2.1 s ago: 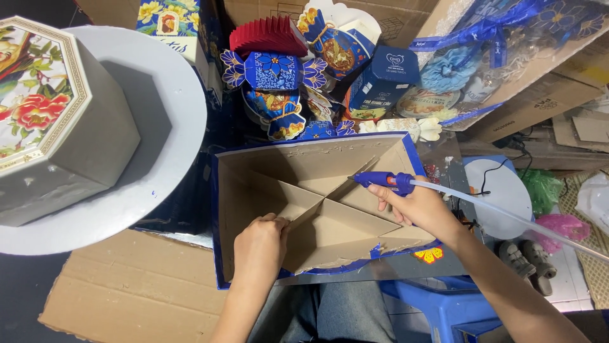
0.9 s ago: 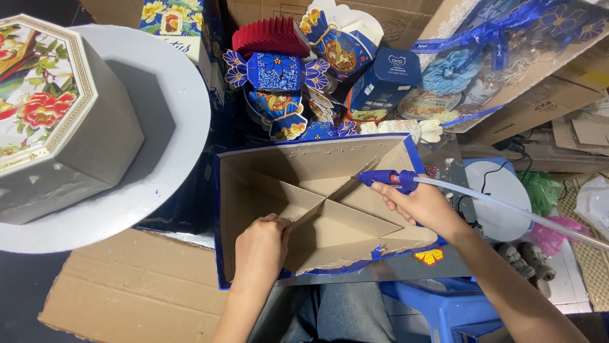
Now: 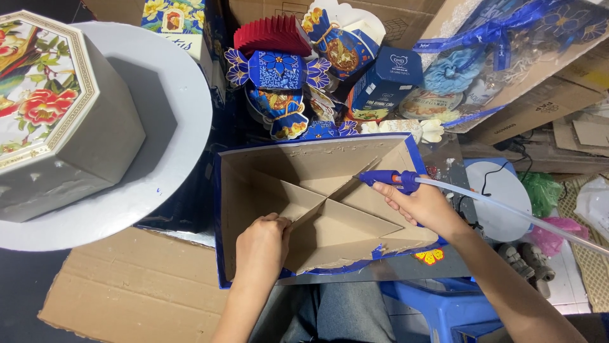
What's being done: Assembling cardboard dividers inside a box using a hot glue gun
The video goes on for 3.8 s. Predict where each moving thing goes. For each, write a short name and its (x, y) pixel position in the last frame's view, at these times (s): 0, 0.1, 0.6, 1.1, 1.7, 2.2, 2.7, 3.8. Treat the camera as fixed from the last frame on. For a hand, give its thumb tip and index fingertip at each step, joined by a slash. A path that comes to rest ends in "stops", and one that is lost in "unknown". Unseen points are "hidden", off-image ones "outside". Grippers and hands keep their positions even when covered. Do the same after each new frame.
blue hot glue gun: (395, 179) (395, 179) (395, 180) (396, 180) (400, 177) (401, 177) (395, 175) (409, 166)
right hand: (377, 187)/(391, 204) (376, 187)/(391, 204) (376, 187)/(391, 201) (377, 186)/(395, 205) (381, 182)/(397, 204) (382, 182)/(399, 206) (376, 179)/(393, 204) (390, 170)/(407, 198)

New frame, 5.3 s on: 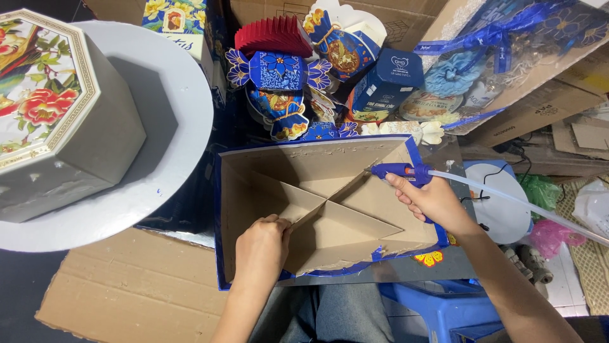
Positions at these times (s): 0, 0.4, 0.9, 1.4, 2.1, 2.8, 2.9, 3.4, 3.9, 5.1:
blue hot glue gun: (407, 172) (412, 171) (409, 171) (408, 173) (413, 168) (412, 167) (416, 165) (412, 167) (413, 166) (416, 164)
right hand: (389, 177)/(403, 201) (393, 174)/(407, 199) (390, 174)/(408, 200) (388, 177)/(409, 203) (393, 172)/(411, 196) (393, 170)/(408, 193) (396, 167)/(411, 190) (393, 169)/(405, 193) (394, 168)/(408, 191) (396, 167)/(414, 192)

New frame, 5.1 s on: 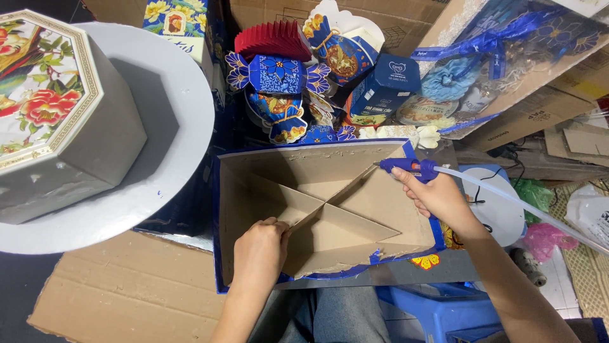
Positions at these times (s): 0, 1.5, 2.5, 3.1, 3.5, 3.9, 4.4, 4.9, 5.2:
blue hot glue gun: (414, 168) (416, 163) (412, 165) (396, 187) (380, 201) (377, 206) (373, 208) stops
right hand: (394, 170)/(412, 195) (396, 165)/(412, 189) (393, 168)/(407, 192) (381, 201)/(370, 206) (363, 211)/(372, 233) (362, 218)/(375, 235) (361, 219)/(369, 230) stops

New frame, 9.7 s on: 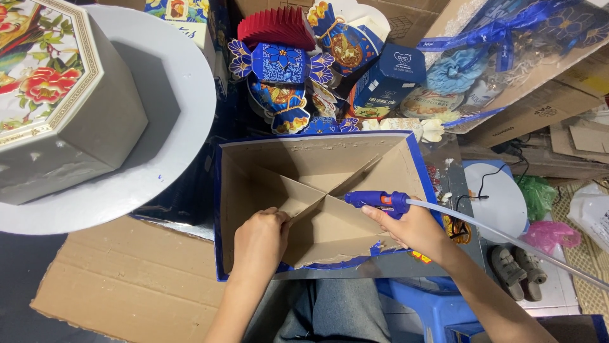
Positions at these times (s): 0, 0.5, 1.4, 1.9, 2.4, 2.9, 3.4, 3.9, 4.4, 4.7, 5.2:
blue hot glue gun: (383, 201) (382, 201) (387, 203) (387, 204) (389, 205) (389, 204) (389, 204) stops

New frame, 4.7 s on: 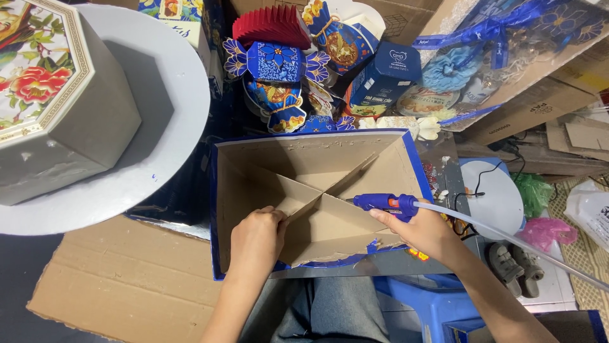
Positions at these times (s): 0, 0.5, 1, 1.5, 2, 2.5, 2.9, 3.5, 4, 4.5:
right hand: (375, 212)/(383, 222) (372, 211)/(380, 219) (372, 210)/(381, 219) (372, 210)/(381, 218) (380, 212)/(384, 221) (377, 212)/(381, 219) (381, 211)/(388, 221) (377, 211)/(385, 220) (393, 215)/(403, 227) (383, 210)/(390, 220)

